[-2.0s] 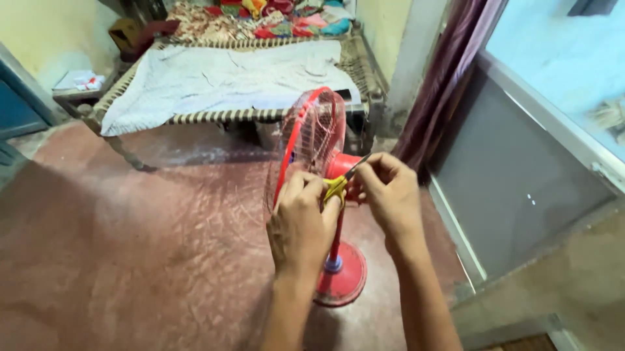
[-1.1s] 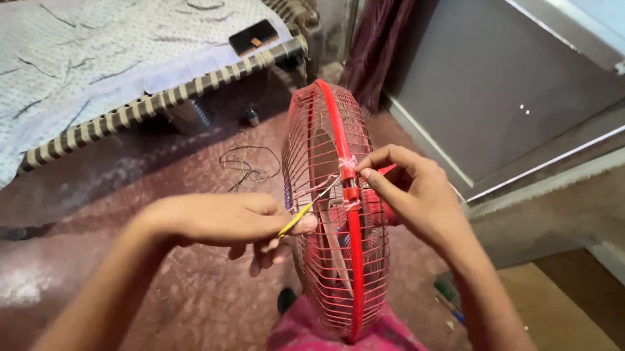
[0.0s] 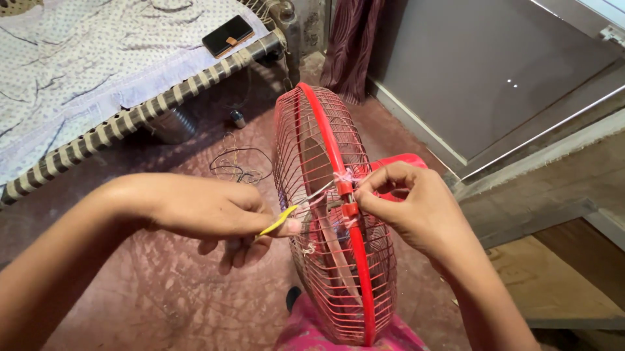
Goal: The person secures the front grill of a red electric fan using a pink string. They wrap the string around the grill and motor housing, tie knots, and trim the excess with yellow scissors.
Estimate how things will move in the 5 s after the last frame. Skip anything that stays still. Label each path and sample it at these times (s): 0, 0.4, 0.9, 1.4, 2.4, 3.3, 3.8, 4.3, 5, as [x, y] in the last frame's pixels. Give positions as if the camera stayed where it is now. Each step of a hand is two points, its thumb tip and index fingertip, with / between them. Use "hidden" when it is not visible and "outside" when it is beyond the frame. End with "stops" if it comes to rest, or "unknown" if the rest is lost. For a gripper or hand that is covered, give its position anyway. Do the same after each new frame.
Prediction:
yellow-handled scissors: [292, 210] [301, 201] [298, 196] [299, 198] [312, 194] [306, 211] [322, 216] [342, 216] [338, 224]
left hand: [297, 229]/[239, 264] [303, 213]/[267, 262] [297, 205]/[261, 254] [297, 203]/[256, 250] [301, 180]/[275, 237] [307, 223]/[256, 254] [329, 234]/[267, 276] [353, 228]/[296, 276] [368, 204]/[311, 242]
right hand: [361, 192]/[363, 194] [351, 170]/[346, 157] [356, 166]/[358, 158] [357, 167]/[354, 162] [352, 173]/[350, 167] [355, 179]/[353, 182] [356, 180]/[356, 183] [358, 183]/[351, 186] [363, 197]/[354, 198]

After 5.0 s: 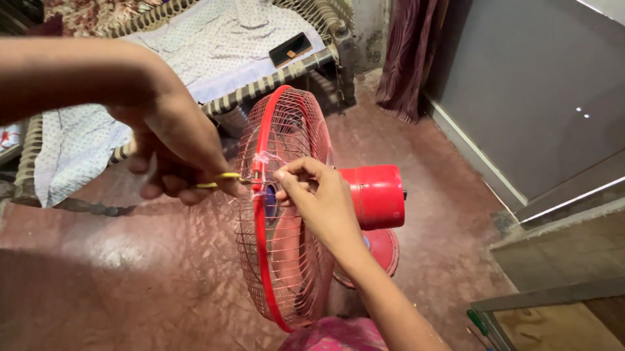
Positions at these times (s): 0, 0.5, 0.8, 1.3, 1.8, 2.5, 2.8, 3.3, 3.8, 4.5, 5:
yellow-handled scissors: [229, 179] [233, 164] [234, 163] [222, 165] [234, 170] [247, 170] [259, 166] [249, 148] [207, 131] [252, 170] [223, 170]
pink string: [259, 195] [259, 195] [259, 195] [259, 195] [259, 195] [259, 195] [259, 195] [258, 177] [258, 194] [272, 200] [261, 207]
left hand: [263, 172]/[203, 186] [249, 163]/[189, 182] [256, 168]/[200, 188] [255, 170]/[204, 191] [252, 177]/[208, 200] [244, 181]/[225, 192] [250, 176]/[238, 179] [241, 161]/[238, 161] [217, 143]/[248, 150] [272, 190]/[248, 183] [237, 180]/[220, 179]
right hand: [280, 173]/[279, 175] [282, 173]/[281, 174] [281, 169]/[280, 171] [281, 169]/[280, 171] [293, 167]/[297, 154] [280, 179]/[291, 147] [280, 176]/[301, 149] [270, 171]/[277, 159] [319, 138]/[306, 175] [277, 208]/[288, 201] [282, 189]/[285, 176]

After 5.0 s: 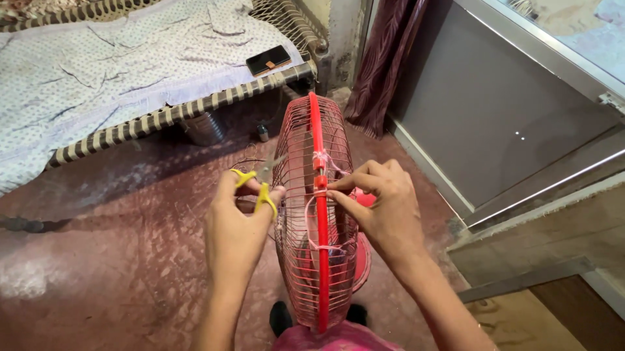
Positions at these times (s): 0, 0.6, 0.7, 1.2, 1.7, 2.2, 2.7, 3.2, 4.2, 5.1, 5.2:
yellow-handled scissors: [262, 182] [293, 185] [292, 183] [288, 176] [100, 174] [230, 164] [305, 195] [224, 187] [281, 158] [278, 173] [279, 170]
red plastic fan rim ring: [321, 210] [321, 210] [321, 210] [321, 210] [321, 210] [321, 210] [321, 210] [321, 210] [314, 153] [306, 158] [308, 156]
pink string: [311, 216] [313, 217] [309, 206] [314, 213] [210, 176] [286, 196] [321, 210] [363, 155] hidden hidden hidden
left hand: [279, 191]/[258, 191] [302, 197]/[304, 189] [300, 196]/[303, 185] [299, 194]/[297, 183] [138, 161]/[149, 166] [250, 168]/[255, 166] [314, 209]/[312, 187] [265, 189]/[248, 190] [307, 163]/[285, 159] [303, 177]/[282, 173] [302, 175]/[282, 171]
right hand: [330, 198]/[331, 185] [320, 194]/[324, 186] [317, 206]/[318, 195] [320, 198]/[327, 178] [314, 201]/[321, 182] [323, 195]/[331, 187] [325, 207]/[339, 198] [445, 107]/[413, 103] [322, 167]/[318, 153] [315, 166]/[313, 153] [316, 165]/[313, 153]

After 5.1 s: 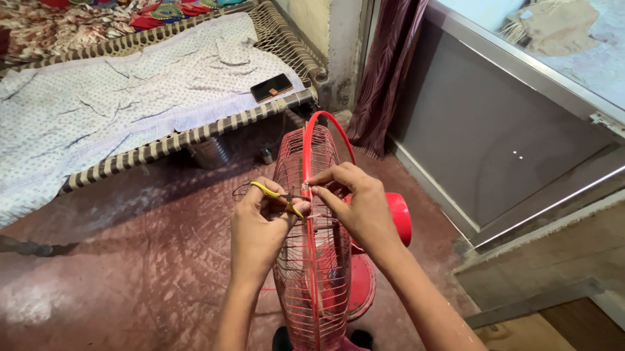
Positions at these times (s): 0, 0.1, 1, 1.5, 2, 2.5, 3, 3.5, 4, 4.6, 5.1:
yellow-handled scissors: [280, 199] [281, 196] [265, 117] [241, 112] [177, 201] [152, 181] [144, 152] [197, 198] [217, 274] [214, 283] [189, 245]
red plastic fan rim ring: [307, 185] [308, 183] [307, 179] [309, 184] [308, 184] [315, 165] [280, 153] stops
small metal screw: hidden hidden [282, 140] [265, 112] [219, 173] [192, 169] [172, 147] [210, 189] hidden hidden hidden
left hand: [305, 202]/[284, 199] [303, 201]/[284, 197] [266, 125]/[276, 133] [244, 113]/[252, 114] [204, 176]/[208, 174] [182, 167]/[193, 164] [168, 146]/[177, 148] [212, 190]/[218, 193] [223, 276]/[225, 277] [218, 283]/[225, 285] [193, 240]/[209, 242]
right hand: [316, 191]/[314, 179] [316, 191]/[313, 179] [314, 190]/[315, 180] [316, 191]/[317, 185] [296, 201]/[317, 190] [318, 181]/[331, 176] [223, 158]/[231, 149] [216, 196]/[218, 196] [262, 272]/[261, 270] [275, 277]/[278, 275] [230, 235]/[233, 229]

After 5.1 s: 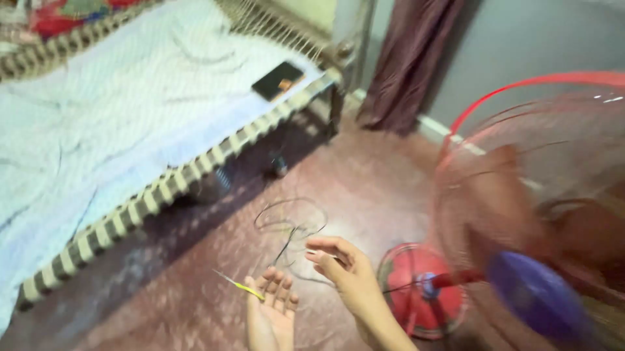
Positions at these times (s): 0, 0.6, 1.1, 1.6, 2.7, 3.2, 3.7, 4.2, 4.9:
yellow-handled scissors: [241, 286] [227, 38] [408, 50] outside outside [580, 45] outside outside outside
red plastic fan rim ring: [527, 83] [527, 83] [609, 53] [613, 55] outside outside outside outside outside
left hand: [244, 276]/[267, 267] [294, 5]/[360, 30] [499, 51]/[491, 45] outside/[599, 19] outside [624, 20]/outside outside outside outside
right hand: [319, 251]/[312, 239] outside outside outside outside unknown

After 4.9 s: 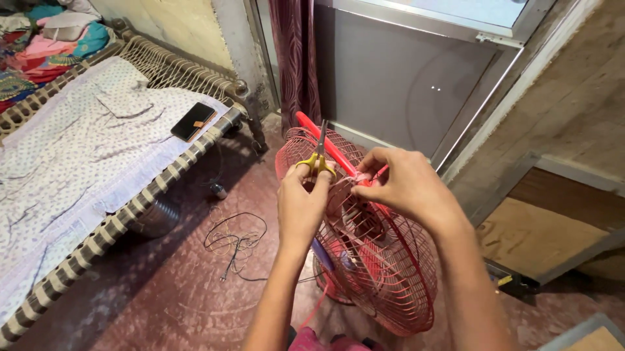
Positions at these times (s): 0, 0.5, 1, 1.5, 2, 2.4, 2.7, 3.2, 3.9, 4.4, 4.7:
yellow-handled scissors: [318, 158] [318, 162] [330, 164] [328, 216] [346, 209] [347, 210] [351, 198] [349, 200] [352, 192] [305, 199] [323, 179]
red plastic fan rim ring: [332, 148] [317, 151] [315, 154] [285, 146] [276, 144] [289, 147] [294, 140] [289, 138] [305, 139] [297, 140] [293, 137]
pink string: [350, 179] [351, 176] [350, 179] [335, 180] [336, 181] [334, 180] [332, 180] [331, 181] [352, 169] [343, 176] [347, 171]
left hand: [325, 170]/[328, 164] [325, 173]/[330, 166] [330, 178]/[328, 165] [331, 201]/[325, 265] [351, 195]/[337, 253] [353, 195]/[338, 252] [358, 184]/[344, 238] [360, 203]/[362, 247] [360, 181]/[359, 228] [324, 198]/[333, 219] [341, 182]/[335, 171]
right hand: [357, 189]/[364, 168] [363, 179]/[362, 165] [364, 187]/[366, 166] [368, 173]/[375, 171] [370, 172]/[373, 175] [369, 171]/[372, 175] [367, 171]/[369, 173] [365, 173]/[369, 175] stops

